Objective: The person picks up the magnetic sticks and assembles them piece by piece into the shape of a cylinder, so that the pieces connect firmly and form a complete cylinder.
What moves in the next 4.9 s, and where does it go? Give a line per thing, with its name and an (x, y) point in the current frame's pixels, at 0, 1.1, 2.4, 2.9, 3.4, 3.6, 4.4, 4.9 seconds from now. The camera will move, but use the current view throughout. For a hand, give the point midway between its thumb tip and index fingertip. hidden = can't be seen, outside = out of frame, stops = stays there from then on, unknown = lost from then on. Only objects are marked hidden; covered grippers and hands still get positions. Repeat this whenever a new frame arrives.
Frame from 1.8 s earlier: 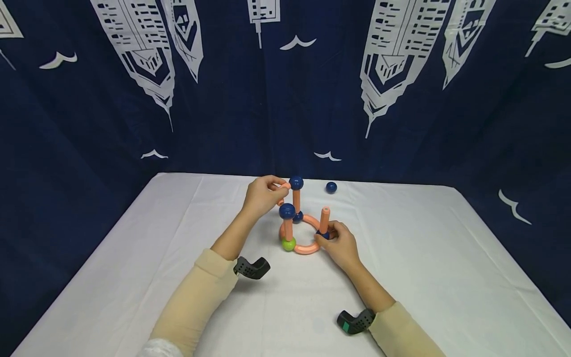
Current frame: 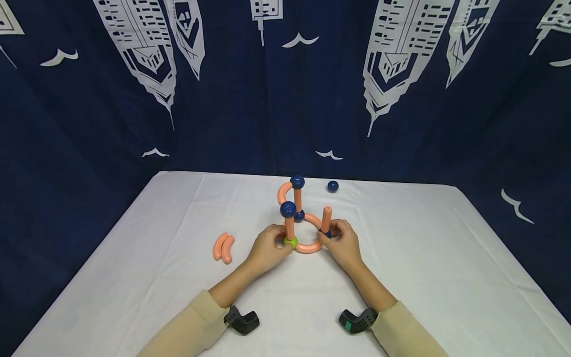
magnetic stick and ball structure: (303, 222) (298, 218) (292, 218) stops
left hand: (299, 240) (288, 230) (278, 224) stops
right hand: (327, 230) (320, 235) (307, 251) (302, 255) (302, 253) (307, 247) (334, 205) (337, 186)

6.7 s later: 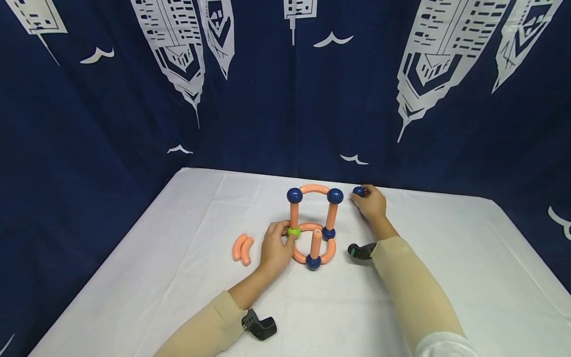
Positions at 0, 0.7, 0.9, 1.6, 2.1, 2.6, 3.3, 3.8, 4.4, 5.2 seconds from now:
blue magnetic ball: (360, 191) (364, 196) (368, 201) (360, 218) (342, 224) (327, 223) (320, 226) (320, 226) (320, 226) (319, 231)
curved peach magnetic stick: (314, 187) (314, 187) (314, 187) (314, 187) (314, 187) (314, 187) (314, 187) (314, 187) (314, 187) (327, 193)
right hand: (364, 191) (368, 195) (372, 199) (362, 218) (345, 224) (329, 224) (322, 228) (328, 242) (338, 226) (339, 238)

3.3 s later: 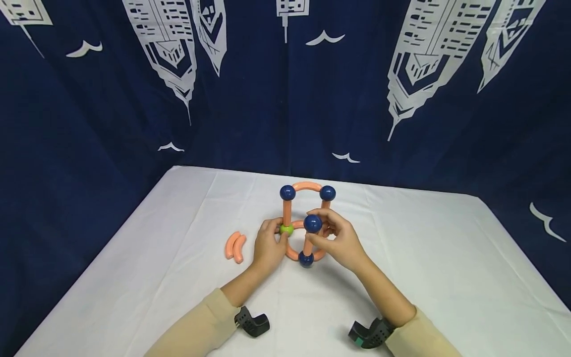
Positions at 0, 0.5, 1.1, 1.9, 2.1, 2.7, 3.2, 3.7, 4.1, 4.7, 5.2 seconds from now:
magnetic stick and ball structure: (306, 223) (306, 223) (307, 224) (312, 227) stops
curved peach magnetic stick: (307, 185) (307, 185) (307, 185) (319, 190) (324, 191) (332, 194) stops
curved peach magnetic stick: (237, 249) (237, 249) (237, 249) (237, 249) (237, 249) (237, 249) (237, 249) (237, 249) (240, 247) (244, 244) (247, 242)
left hand: (293, 226) (293, 227) (292, 226) (299, 226) (301, 226) (308, 225) (307, 225) (297, 229) (271, 236) (254, 240) (252, 246)
right hand: (315, 225) (320, 239) (330, 223) (331, 235) (333, 238) stops

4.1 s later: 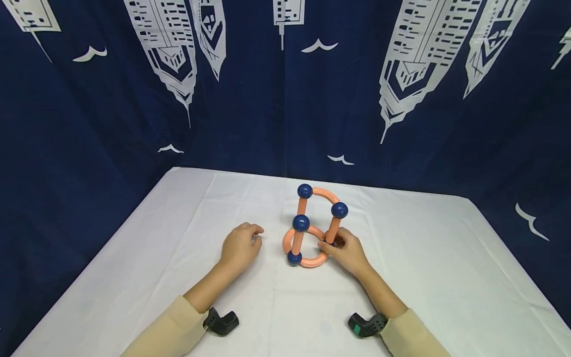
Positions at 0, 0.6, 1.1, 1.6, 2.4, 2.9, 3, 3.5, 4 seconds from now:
curved peach magnetic stick: (238, 245) (242, 242) (244, 240) (256, 233) (286, 201) (288, 199) (289, 200) stops
left hand: (267, 235) (251, 238) (249, 244) (265, 230) (298, 196) (300, 195) stops

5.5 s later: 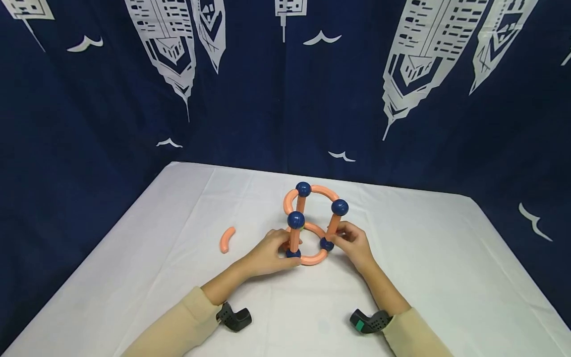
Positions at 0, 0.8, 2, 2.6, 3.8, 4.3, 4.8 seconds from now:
blue magnetic ball: (296, 220) (288, 205) (285, 199) (284, 196) (285, 197) (288, 193) (299, 193)
curved peach magnetic stick: (327, 191) (333, 191) (334, 201) (334, 202) (333, 203) (334, 212) (337, 222)
curved peach magnetic stick: (288, 200) (294, 187) (299, 186) (300, 185) (301, 185) (308, 186) (321, 190)
left hand: (305, 253) (294, 235) (290, 227) (285, 232) (285, 231) (292, 223) (301, 221)
right hand: (336, 234) (330, 238) (321, 245) (331, 234) (319, 219) (325, 225) (331, 232)

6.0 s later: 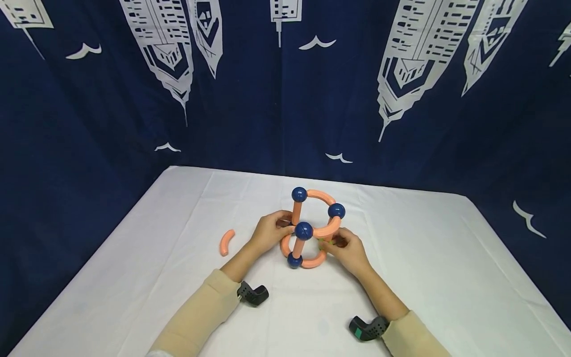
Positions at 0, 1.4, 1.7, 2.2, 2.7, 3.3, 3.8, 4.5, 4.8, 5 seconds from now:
curved peach magnetic stick: (225, 242) (225, 239) (225, 238) (240, 242) (260, 228) (278, 216) (282, 208) (286, 208) stops
left hand: (301, 221) (233, 237) (235, 237) (250, 238) (271, 225) (290, 214) (293, 206) (295, 205) stops

